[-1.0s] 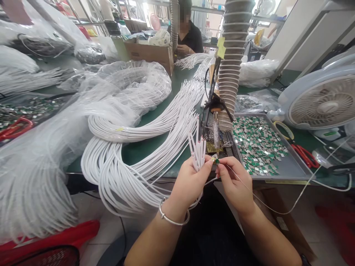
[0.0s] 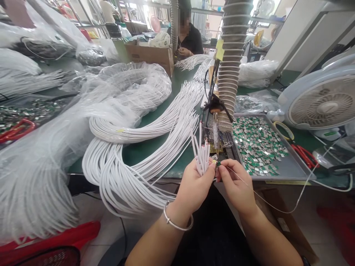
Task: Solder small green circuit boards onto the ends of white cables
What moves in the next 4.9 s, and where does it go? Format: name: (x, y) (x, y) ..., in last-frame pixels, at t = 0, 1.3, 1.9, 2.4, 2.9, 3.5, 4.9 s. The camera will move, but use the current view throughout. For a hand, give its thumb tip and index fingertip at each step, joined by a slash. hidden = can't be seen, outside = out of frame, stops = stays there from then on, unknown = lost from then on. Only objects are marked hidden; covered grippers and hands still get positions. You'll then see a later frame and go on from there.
small green circuit board: (217, 164) (217, 159) (218, 159) (218, 159) (217, 160) (218, 164) (216, 156)
right hand: (220, 166)/(219, 167) (220, 162)/(218, 164) (221, 161)/(219, 163) (222, 160)/(220, 162) (221, 163)/(219, 163) (221, 167)/(219, 169) (227, 168)/(223, 165)

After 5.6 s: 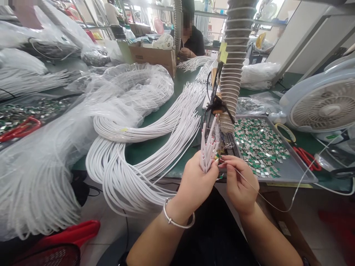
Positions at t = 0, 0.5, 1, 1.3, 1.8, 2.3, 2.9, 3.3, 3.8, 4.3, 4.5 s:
bunch of white cables: (207, 155) (208, 163) (192, 173) (197, 174) (192, 173) (185, 165) (179, 155) (179, 155) (177, 158) (177, 157) (174, 154)
solder wire: (263, 198) (264, 203) (274, 218) (278, 236) (270, 227) (294, 231) (297, 226) (310, 230) (283, 233) (332, 243) (354, 239)
small green circuit board: (218, 157) (219, 163) (220, 179) (220, 179) (220, 180) (220, 180) (220, 179) (220, 180) (219, 182) (220, 181) (221, 178)
thin black metal tool: hidden hidden (225, 166) (223, 166) (221, 164) (228, 159) (228, 169) (235, 167) (221, 161) (226, 165) (226, 165)
left hand: (217, 163)/(217, 166) (217, 169)/(218, 171) (208, 175)/(207, 185) (209, 196)/(208, 185) (208, 190)/(204, 182) (198, 171)/(197, 165) (194, 157)/(194, 159) (194, 159)/(194, 159) (193, 161)/(194, 162) (192, 159)/(191, 160) (192, 156)/(189, 160)
right hand: (228, 167)/(224, 165) (229, 173)/(224, 172) (239, 187)/(232, 184) (232, 172)/(226, 168) (226, 168)/(223, 165) (236, 164)/(233, 161) (235, 175)/(233, 173) (243, 174)/(243, 172) (228, 163)/(223, 163) (268, 169)/(256, 163) (292, 173)/(277, 168)

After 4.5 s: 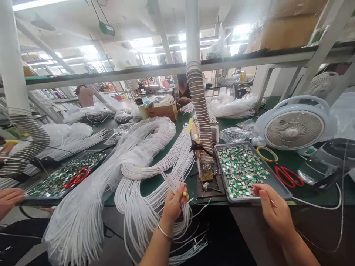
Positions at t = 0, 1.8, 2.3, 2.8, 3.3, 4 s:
bunch of white cables: (174, 185) (182, 203) (202, 219) (189, 196) (191, 188) (190, 190)
solder wire: (313, 245) hidden (281, 225) (278, 237) (268, 225) (244, 236)
left hand: (186, 184)/(186, 188) (192, 203)/(194, 206) (210, 224)/(214, 235) (200, 199)/(201, 204) (200, 191)/(199, 197) (199, 191)/(198, 192)

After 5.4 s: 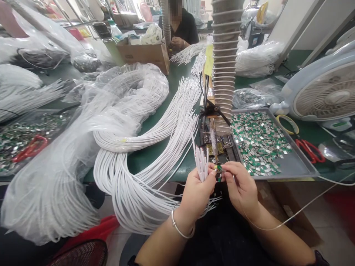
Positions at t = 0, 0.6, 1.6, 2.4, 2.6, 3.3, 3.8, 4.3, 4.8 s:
solder wire: (272, 228) (289, 223) (285, 215) (283, 214) (283, 214) (282, 215) (282, 217) (284, 220) (280, 212)
small green circuit board: (219, 168) (219, 165) (219, 163) (218, 165) (218, 165) (218, 164) (218, 166) (219, 176) (217, 166)
left hand: (217, 170)/(215, 173) (219, 167)/(215, 167) (219, 165)/(215, 165) (218, 166)/(215, 166) (219, 167)/(215, 166) (217, 166)/(215, 165) (217, 168)/(214, 168) (217, 174)/(214, 177) (218, 170)/(216, 174)
right hand: (228, 174)/(222, 168) (233, 177)/(228, 172) (228, 174)/(222, 170) (228, 175)/(221, 171) (227, 175)/(220, 170) (227, 174)/(220, 169) (230, 176)/(222, 171) (225, 173)/(221, 174) (231, 173)/(227, 163)

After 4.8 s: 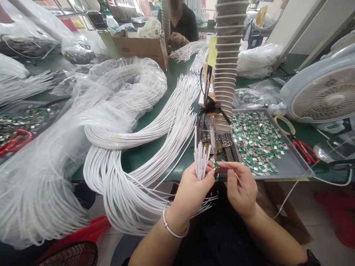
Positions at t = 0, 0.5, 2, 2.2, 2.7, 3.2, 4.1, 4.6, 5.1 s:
bunch of white cables: (201, 163) (201, 160) (201, 164) (199, 171) (197, 173) (194, 170) (193, 165) (196, 165) (197, 165)
solder wire: (278, 213) (272, 212) (270, 216) (276, 222) (290, 203) (289, 199) (291, 224) (283, 219) (279, 222)
small green circuit board: (216, 166) (215, 161) (214, 164) (216, 171) (216, 179) (217, 178) hidden hidden hidden
small green circuit board: hidden hidden hidden hidden hidden hidden (225, 169) (215, 167) (215, 167)
left hand: (216, 169)/(214, 174) (214, 166)/(213, 169) (213, 170)/(213, 171) (211, 174)/(213, 178) (211, 180)/(208, 185) (207, 179)/(208, 175) (210, 168)/(208, 168) (214, 169)/(212, 168) (214, 170)/(211, 168)
right hand: (229, 172)/(225, 163) (227, 172)/(220, 168) (227, 177)/(219, 173) (234, 180)/(225, 175) (251, 148)/(246, 147) (252, 147)/(246, 143) (228, 171)/(226, 170) (220, 169)/(219, 170) (224, 171)/(219, 168)

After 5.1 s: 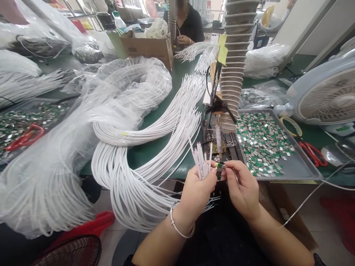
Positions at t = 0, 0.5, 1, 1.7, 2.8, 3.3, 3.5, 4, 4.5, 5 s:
bunch of white cables: (201, 163) (203, 159) (204, 158) (204, 157) (203, 161) (205, 162) (205, 160) (206, 157) stops
solder wire: (286, 222) (288, 218) (289, 219) (284, 216) (283, 218) (280, 215) (277, 213) (270, 209) stops
left hand: (219, 169)/(216, 167) (222, 165)/(217, 165) (222, 165)/(218, 165) (220, 163)/(219, 162) (222, 169)/(218, 168) (220, 171)/(217, 174) (220, 169)/(218, 171) (220, 166)/(218, 164) stops
right hand: (229, 171)/(224, 167) (236, 176)/(232, 170) (231, 172)/(225, 168) (230, 172)/(224, 167) (232, 172)/(223, 166) (229, 173)/(223, 164) (231, 172)/(229, 163) (229, 170)/(224, 167) stops

